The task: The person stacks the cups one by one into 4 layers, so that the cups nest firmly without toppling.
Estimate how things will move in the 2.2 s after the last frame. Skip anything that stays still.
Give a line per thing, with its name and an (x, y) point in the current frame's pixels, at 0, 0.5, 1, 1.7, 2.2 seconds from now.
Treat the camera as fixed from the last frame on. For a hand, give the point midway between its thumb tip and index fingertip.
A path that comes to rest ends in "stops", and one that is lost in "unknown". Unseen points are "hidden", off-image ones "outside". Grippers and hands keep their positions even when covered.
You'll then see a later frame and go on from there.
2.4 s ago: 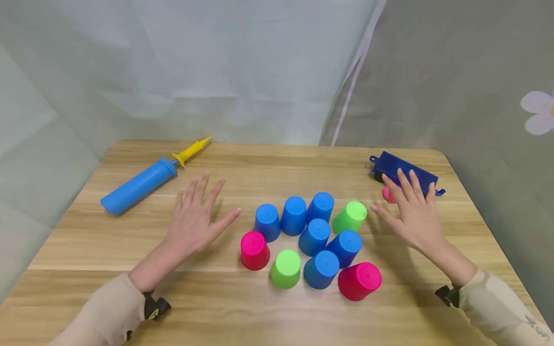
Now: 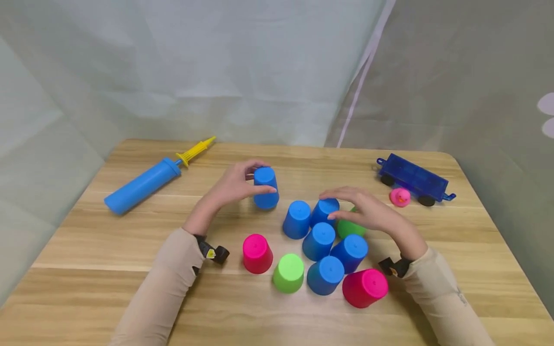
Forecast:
blue plastic cup: (266, 188) (270, 181) (271, 175) stops
left hand: (262, 179) (268, 174) (269, 166) (286, 191) (299, 219)

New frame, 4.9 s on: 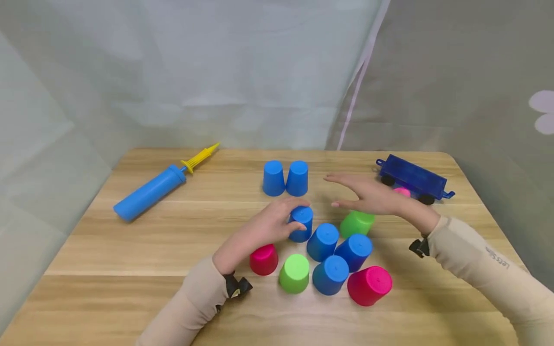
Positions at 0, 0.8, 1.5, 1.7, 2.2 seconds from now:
blue plastic cup: (300, 223) (302, 223) (304, 219) (310, 206) (321, 179)
left hand: (298, 217) (298, 216) (301, 212) (307, 198) (317, 170)
right hand: (320, 191) (349, 217) stops

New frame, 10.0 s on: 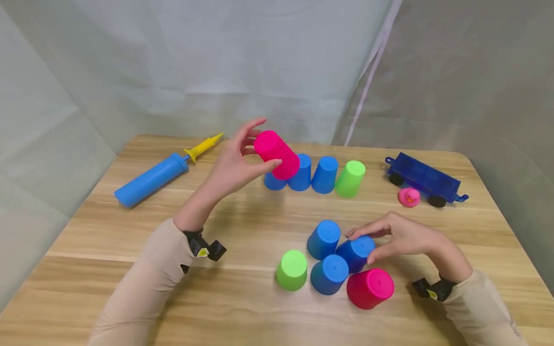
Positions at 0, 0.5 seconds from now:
pink-red plastic cup: (277, 155) (286, 142)
left hand: (264, 142) (274, 131)

